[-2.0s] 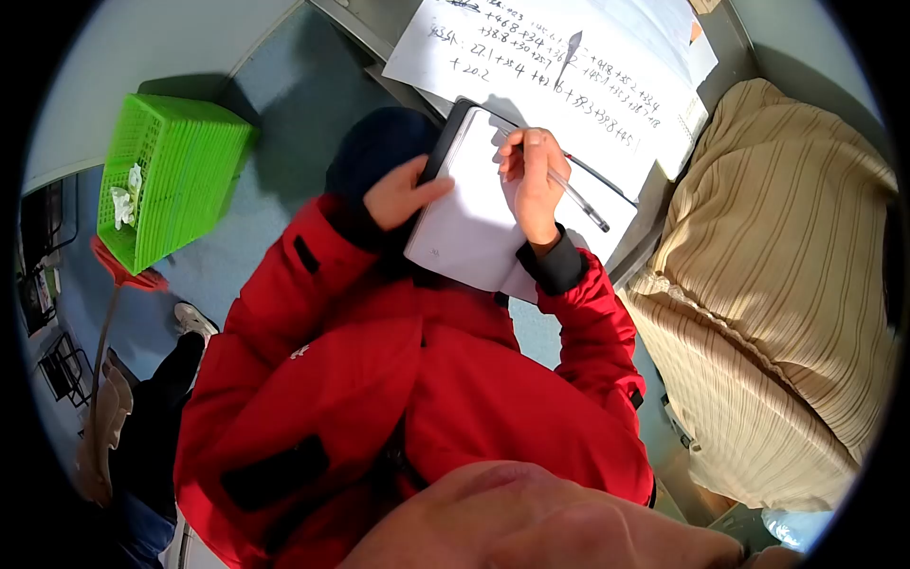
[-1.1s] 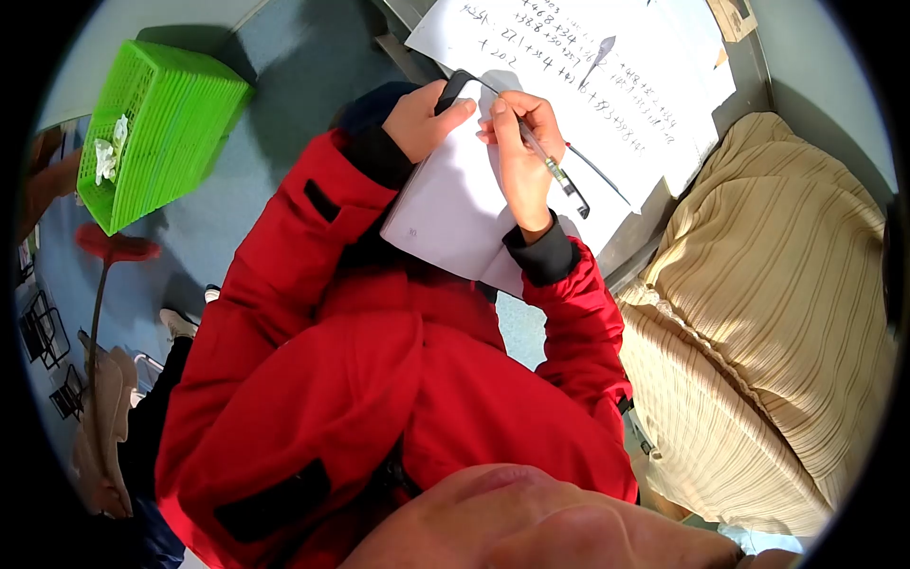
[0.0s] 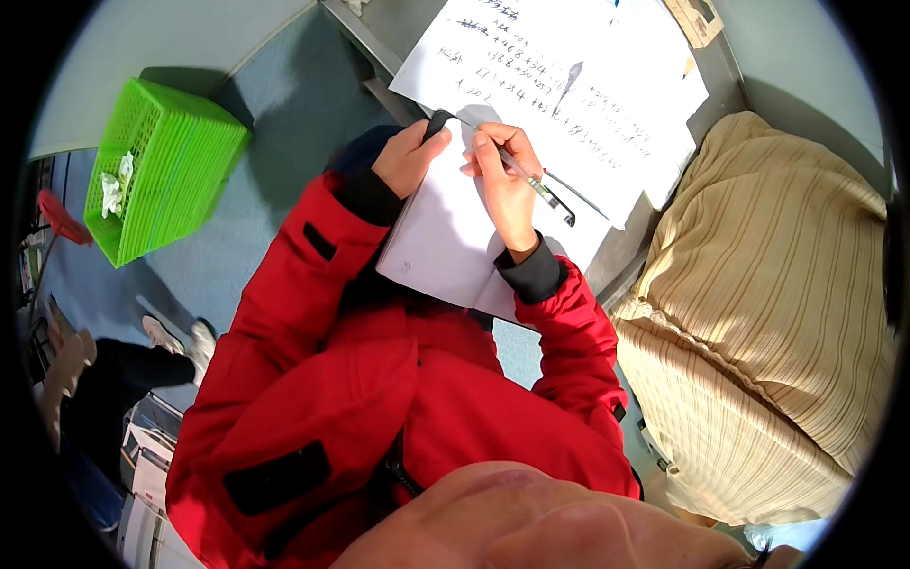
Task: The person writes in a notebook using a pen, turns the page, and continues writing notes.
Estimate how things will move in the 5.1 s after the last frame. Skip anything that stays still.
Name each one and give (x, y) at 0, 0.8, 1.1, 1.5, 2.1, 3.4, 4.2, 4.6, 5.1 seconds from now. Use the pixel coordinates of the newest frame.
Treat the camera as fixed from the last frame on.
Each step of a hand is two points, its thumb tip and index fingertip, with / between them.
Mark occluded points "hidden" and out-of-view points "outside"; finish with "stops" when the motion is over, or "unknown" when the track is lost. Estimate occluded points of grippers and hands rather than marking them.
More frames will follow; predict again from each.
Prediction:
right hand: (481, 135)/(480, 135) (480, 138)/(482, 145) (477, 140)/(480, 147) (473, 142)/(476, 148) (474, 141)/(480, 147) (478, 140)/(483, 147) (482, 140)/(486, 148) (485, 141)/(487, 151) (491, 143)/(493, 153)

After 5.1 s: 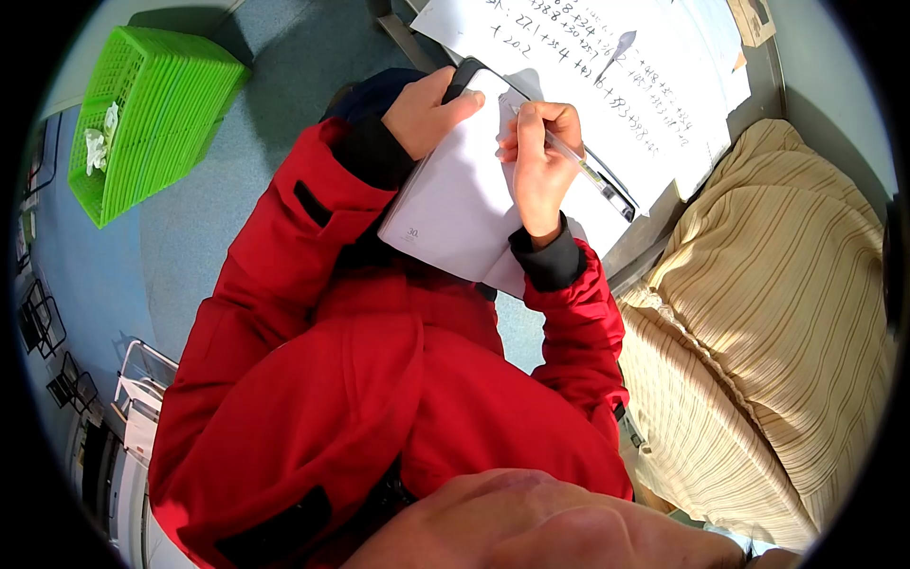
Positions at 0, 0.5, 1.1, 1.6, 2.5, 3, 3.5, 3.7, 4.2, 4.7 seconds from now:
left hand: (476, 98)/(457, 102) (475, 97)/(460, 102) (478, 97)/(459, 101) (477, 98)/(463, 101) (486, 116)/(478, 95) stops
right hand: (529, 106)/(529, 118) (529, 101)/(529, 113) (531, 107)/(531, 116) (549, 118)/(545, 121) (533, 115)/(534, 123) stops

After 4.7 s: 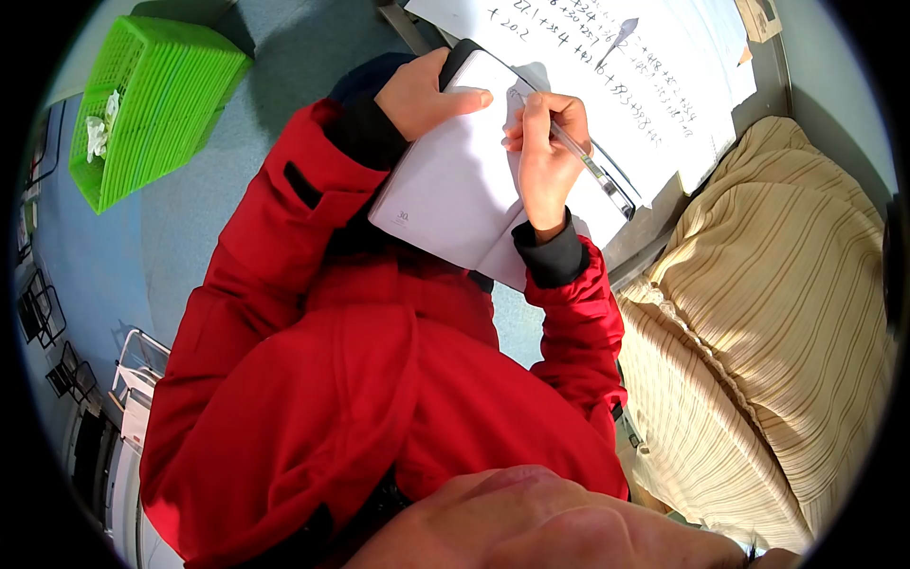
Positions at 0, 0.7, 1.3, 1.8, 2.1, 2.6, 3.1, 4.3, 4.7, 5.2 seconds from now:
clear pen with black cap: (579, 154) (583, 157) (586, 161) (584, 161) (588, 162) (590, 167) (590, 163) (591, 164) (589, 162) (597, 162)
right hand: (535, 97)/(534, 107) (540, 99)/(537, 109) (542, 103)/(541, 112) (542, 105)/(541, 116) (543, 104)/(541, 116) (548, 107)/(545, 116) (547, 108)/(545, 117) (549, 107)/(545, 117) (546, 108)/(543, 117) (560, 104)/(552, 103)

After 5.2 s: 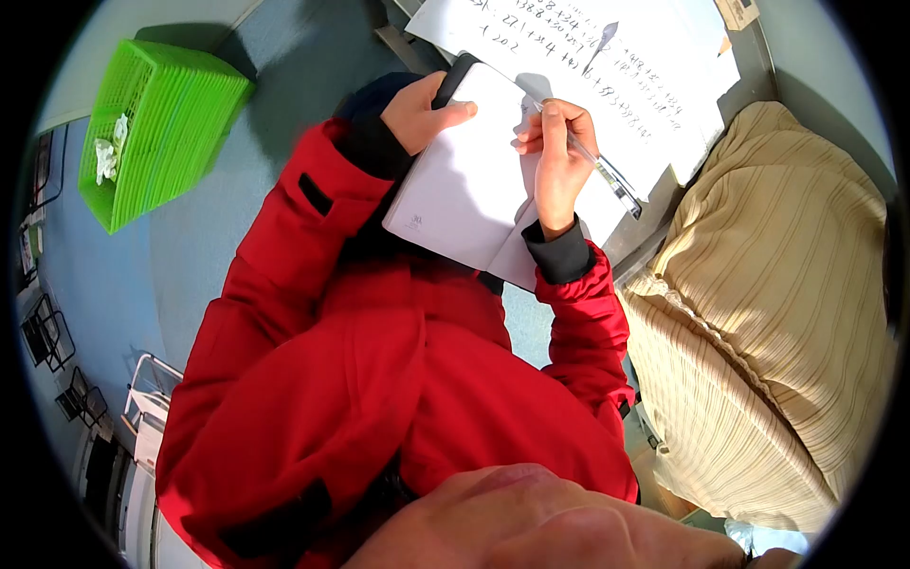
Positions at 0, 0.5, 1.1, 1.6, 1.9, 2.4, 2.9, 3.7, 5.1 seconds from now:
clear pen with black cap: (590, 158) (562, 153) (561, 145) (558, 145) (558, 146) (574, 146) (613, 140) (547, 138) (545, 138)
left hand: (474, 108)/(472, 100) (472, 99)/(467, 99) (462, 93)/(465, 99) (463, 91)/(461, 101) (462, 91)/(467, 95) (467, 89)/(466, 99) (467, 93)/(459, 102) (466, 100)/(460, 100) (463, 94)/(452, 101)
right hand: (551, 108)/(545, 108) (514, 95)/(510, 96) (517, 94)/(502, 113) (513, 93)/(498, 105) (512, 93)/(498, 103) (542, 91)/(521, 96) (571, 97)/(556, 92) (492, 91)/(495, 100) (493, 92)/(495, 102)

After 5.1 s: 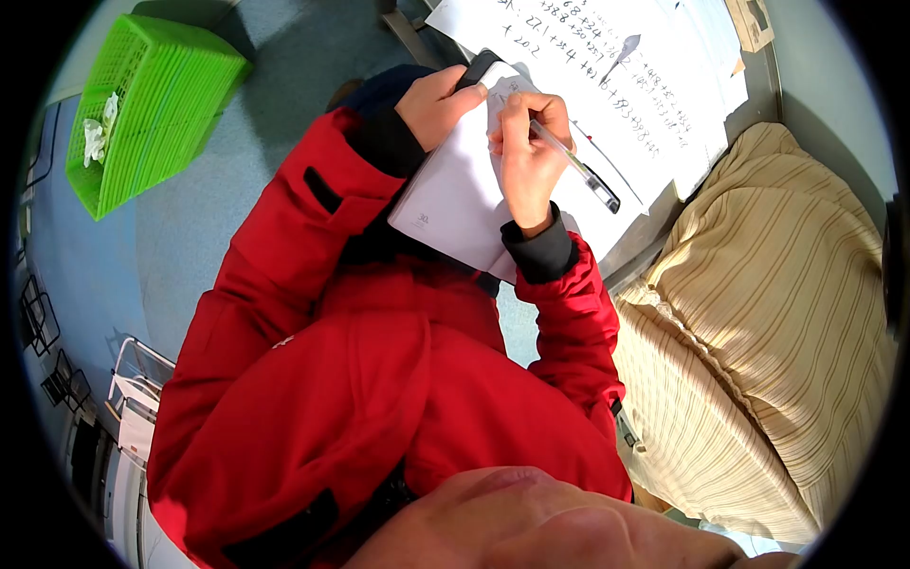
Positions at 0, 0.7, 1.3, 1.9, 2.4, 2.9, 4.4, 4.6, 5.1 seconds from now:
clear pen with black cap: (563, 152) (561, 154) (565, 156) (572, 165) (569, 161) (567, 162) (570, 164) stops

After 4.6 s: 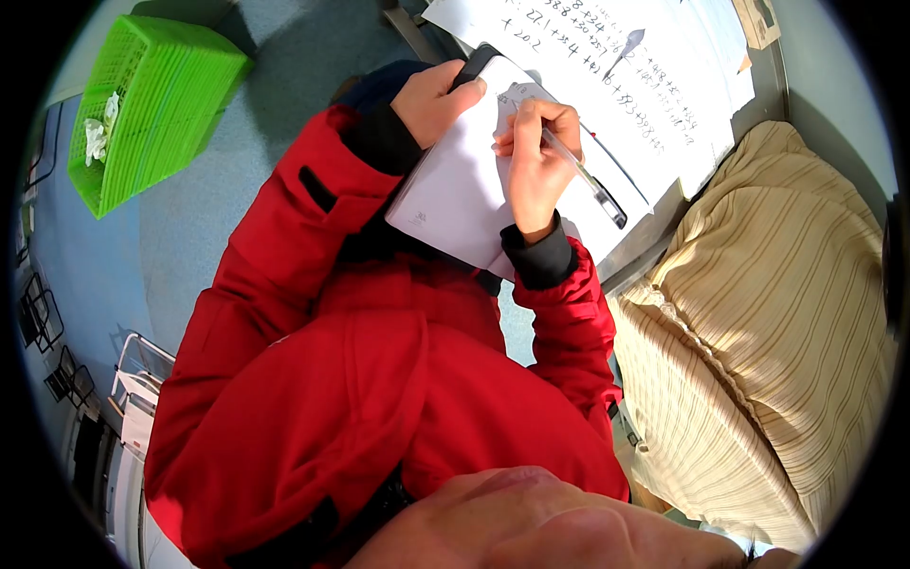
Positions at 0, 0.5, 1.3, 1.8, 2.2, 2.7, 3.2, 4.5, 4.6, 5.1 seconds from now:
open notebook with black cover: (510, 171) (511, 172) (510, 172) (511, 170) (510, 171) (511, 171) (522, 177) (500, 157) stops
left hand: (479, 87)/(467, 99) (480, 88)/(466, 100) (478, 87)/(468, 100) (479, 87)/(467, 100) (480, 88)/(468, 100) (479, 88)/(468, 98) (494, 112)/(484, 90) (478, 92)/(469, 76) stops

